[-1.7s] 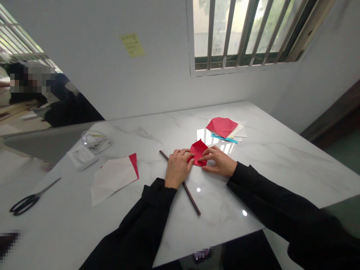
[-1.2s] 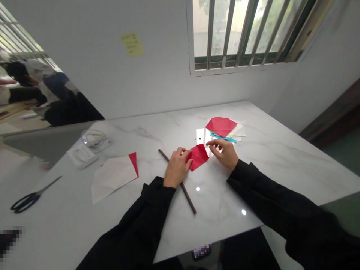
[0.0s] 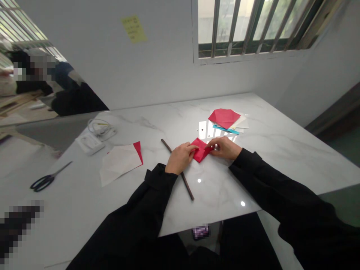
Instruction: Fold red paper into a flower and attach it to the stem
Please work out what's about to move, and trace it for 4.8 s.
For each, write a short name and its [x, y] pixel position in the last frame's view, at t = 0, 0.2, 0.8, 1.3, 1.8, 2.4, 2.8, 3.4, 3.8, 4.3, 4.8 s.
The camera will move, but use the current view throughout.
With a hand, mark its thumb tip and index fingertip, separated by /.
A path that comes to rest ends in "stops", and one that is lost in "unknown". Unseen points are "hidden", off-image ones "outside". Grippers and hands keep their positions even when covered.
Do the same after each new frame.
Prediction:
left hand: [195, 151]/[199, 151] [196, 152]/[200, 151] [196, 153]/[200, 151] [200, 161]/[198, 155] [197, 155]/[196, 155] [193, 153]/[195, 156] [196, 155]/[195, 156] [199, 153]/[197, 153] [198, 152]/[198, 150] stops
right hand: [212, 152]/[206, 151] [211, 153]/[206, 153] [209, 155]/[199, 149] [208, 153]/[201, 146] [208, 153]/[202, 147] [208, 149]/[206, 147] [208, 149]/[202, 135] [208, 149]/[201, 140] [205, 152]/[201, 145] [205, 148]/[201, 144] [211, 150]/[204, 145]

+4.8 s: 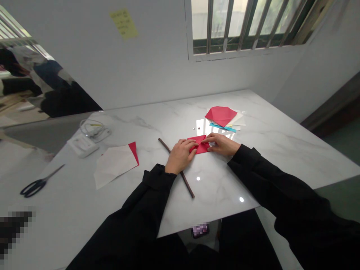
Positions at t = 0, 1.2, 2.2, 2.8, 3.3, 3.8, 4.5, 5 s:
folded red paper: [198, 144] [196, 146] [189, 137] [169, 130] [174, 130] [181, 133] [191, 138] [192, 138]
small dark pin: [199, 127] [199, 127] [199, 127] [199, 127] [198, 128] [199, 133] [194, 138] [193, 138]
left hand: [196, 149]/[200, 146] [197, 145]/[191, 128] [190, 136]/[185, 133] [169, 128]/[163, 128] [173, 130]/[166, 129] [182, 132]/[175, 131] [194, 137]/[189, 134] [195, 137]/[192, 134]
right hand: [208, 149]/[201, 144] [206, 150]/[201, 128] [206, 134]/[205, 133] [205, 129]/[205, 129] [201, 127]/[198, 130] [200, 132]/[201, 131] [195, 139]/[196, 140] [194, 138]/[195, 140]

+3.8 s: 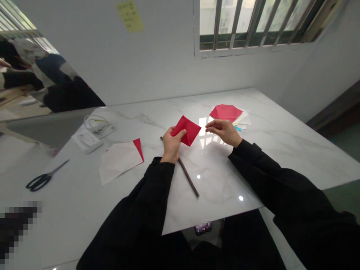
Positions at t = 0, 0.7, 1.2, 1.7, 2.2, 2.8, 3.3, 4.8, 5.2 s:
folded red paper: [186, 130] [197, 135] stops
small dark pin: [206, 130] [200, 136] [200, 136] [200, 136] [201, 136] [202, 135] [202, 132] [200, 136] [200, 135]
left hand: [187, 129]/[180, 128] [199, 134]/[194, 131] [201, 134]/[198, 131] [200, 134]/[198, 131] [198, 130]/[197, 132] [202, 136]/[200, 132] [202, 138]/[199, 133] [197, 134]/[198, 132] [200, 136]/[199, 133]
right hand: [205, 129]/[206, 128] [200, 136]/[201, 137] [200, 136]/[200, 137] [200, 136]/[200, 137] [200, 136]/[201, 137] [201, 134]/[202, 135] [201, 133]/[202, 134] [201, 136]/[200, 137] [201, 136]/[200, 137]

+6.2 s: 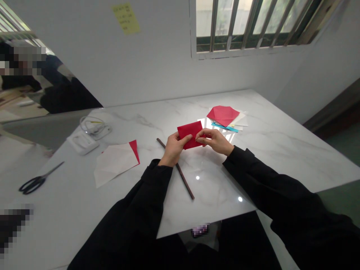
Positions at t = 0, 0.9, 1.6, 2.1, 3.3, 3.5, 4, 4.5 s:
left hand: [194, 135]/[191, 132] [197, 136]/[194, 133] [198, 136]/[197, 131] stops

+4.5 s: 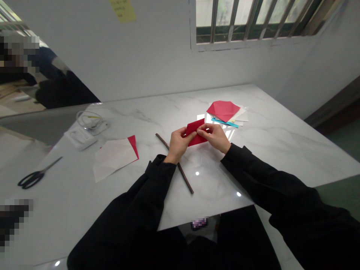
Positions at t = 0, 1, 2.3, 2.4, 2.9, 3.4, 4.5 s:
right hand: [197, 131]/[197, 132] [195, 130]/[200, 119] [196, 132]/[195, 128] stops

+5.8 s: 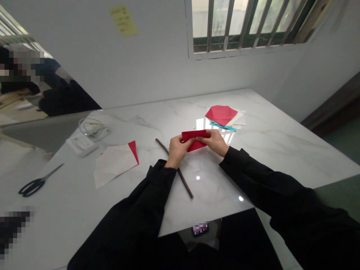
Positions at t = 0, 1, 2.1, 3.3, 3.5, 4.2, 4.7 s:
folded red paper: [195, 140] [195, 140] [196, 135] [207, 121] [207, 121] [204, 124] [204, 124]
brown wooden stick: [178, 168] [178, 168] [177, 167] [191, 143] [145, 125] [174, 162] [173, 162]
left hand: [195, 138]/[194, 135] [196, 137]/[193, 133] [156, 146]/[158, 141] [202, 145]/[202, 144] [135, 111]/[134, 109] [182, 139]/[186, 133] [174, 140]/[181, 137]
right hand: [195, 138]/[194, 136] [193, 139]/[194, 136] [195, 136]/[196, 134] [207, 121]/[208, 120] [207, 120]/[208, 120] [204, 124]/[205, 124] [203, 124]/[205, 123]

